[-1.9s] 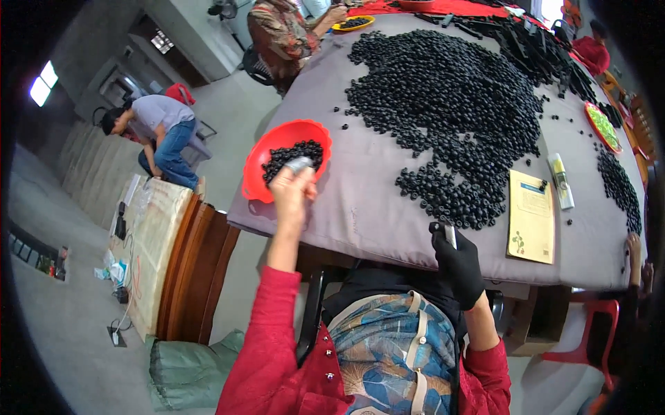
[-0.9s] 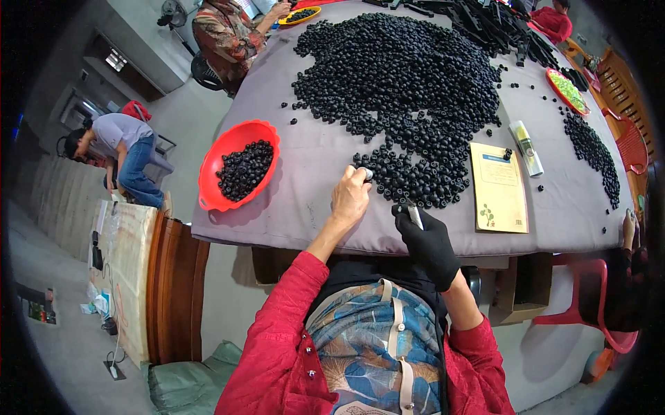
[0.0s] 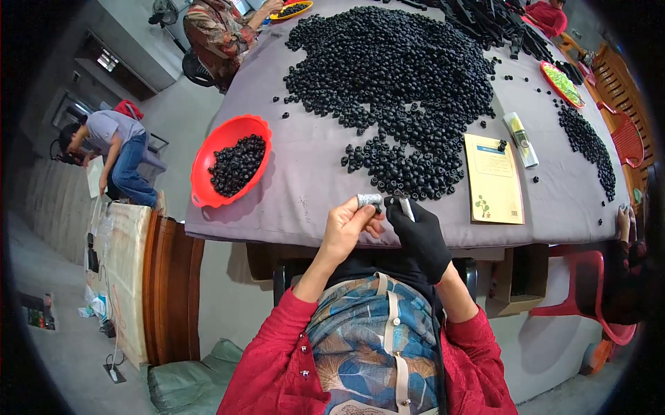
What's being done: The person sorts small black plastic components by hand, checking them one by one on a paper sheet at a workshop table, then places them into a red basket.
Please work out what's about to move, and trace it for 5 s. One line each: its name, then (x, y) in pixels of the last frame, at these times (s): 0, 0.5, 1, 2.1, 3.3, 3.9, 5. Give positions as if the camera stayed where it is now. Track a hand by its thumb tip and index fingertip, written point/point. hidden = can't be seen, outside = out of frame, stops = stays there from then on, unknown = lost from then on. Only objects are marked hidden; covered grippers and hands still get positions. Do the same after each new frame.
small metal trimming knife: (406, 210) (393, 217) (397, 219) (376, 234) (372, 232) stops
small black plastic component: (376, 209) (373, 219) (368, 222) (364, 225) stops
left hand: (372, 205)/(379, 208) (366, 221)/(373, 220) (368, 227)/(370, 215) (359, 227)/(370, 218) (360, 228)/(370, 218) stops
right hand: (393, 212)/(388, 211) (374, 245)/(371, 223) (379, 243)/(381, 216) (377, 249)/(375, 226) (375, 245)/(372, 228) stops

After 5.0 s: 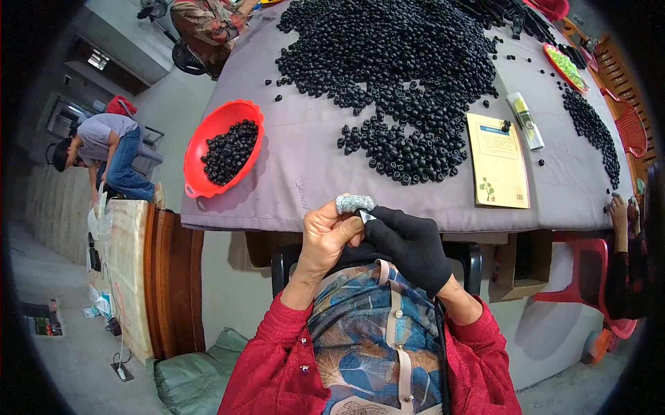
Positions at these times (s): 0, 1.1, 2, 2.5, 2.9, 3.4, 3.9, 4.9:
small metal trimming knife: (368, 217) (368, 216) (371, 216) (371, 217) (368, 212) (375, 206) (411, 179) (407, 181)
left hand: (362, 217)/(369, 205) (362, 216)/(369, 203) (357, 210)/(367, 198) (359, 212)/(369, 200) (356, 209)/(366, 200) (233, 148)/(232, 143) (335, 177)/(339, 172) (376, 177)/(378, 173)
right hand: (373, 230)/(370, 213) (375, 228)/(369, 213) (377, 228)/(370, 212) (376, 230)/(371, 213) (374, 223)/(371, 207) (381, 243)/(378, 211) (414, 191)/(412, 181) (412, 191)/(409, 183)

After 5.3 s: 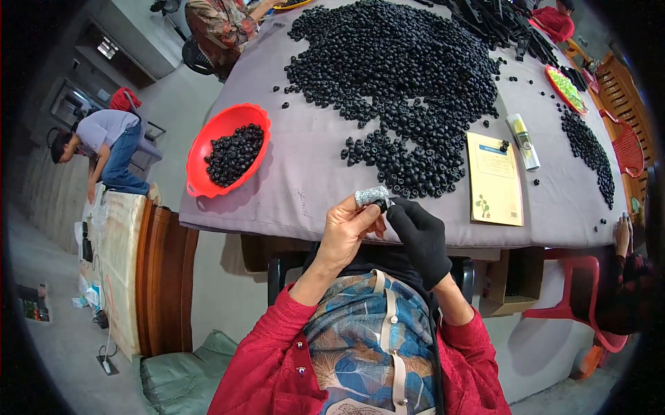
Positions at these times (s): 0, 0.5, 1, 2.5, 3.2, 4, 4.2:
small metal trimming knife: (391, 202) (388, 206) (376, 223) (373, 226) stops
small black plastic component: (379, 204) (364, 209) (359, 218) stops
left hand: (376, 208)/(382, 197) (364, 205)/(371, 202) (354, 219)/(359, 210) (358, 221)/(365, 210) stops
right hand: (389, 232)/(388, 205) (376, 249)/(385, 208) (377, 237)/(375, 217) (375, 241)/(374, 220) (374, 242)/(372, 222) stops

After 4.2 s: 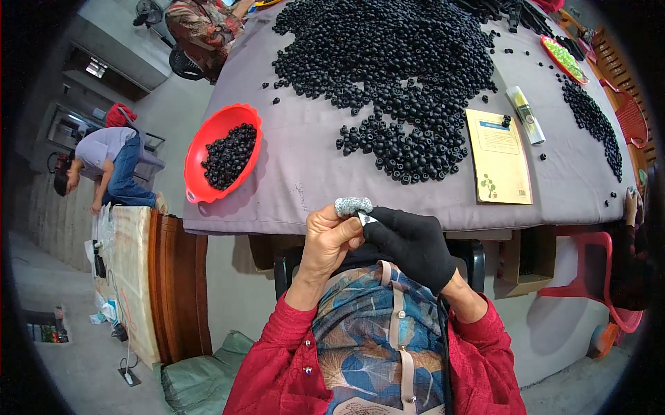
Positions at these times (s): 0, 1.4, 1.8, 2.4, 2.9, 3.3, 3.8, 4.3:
small metal trimming knife: (368, 219) (367, 221) (368, 220) (367, 214) (385, 202) (392, 192) (401, 184) (393, 190)
small black plastic component: hidden hidden hidden hidden hidden hidden (379, 158) (376, 182)
left hand: (358, 218)/(365, 206) (355, 214)/(362, 202) (355, 218)/(361, 204) (353, 215)/(361, 203) (228, 155)/(230, 150) (324, 168)/(321, 158) (383, 166)/(377, 158) (374, 186)/(379, 183)
right hand: (373, 232)/(369, 216) (375, 233)/(369, 214) (373, 236)/(369, 213) (372, 228)/(368, 209) (386, 238)/(386, 205) (397, 209)/(393, 192) (409, 197)/(407, 182) (394, 212)/(395, 191)

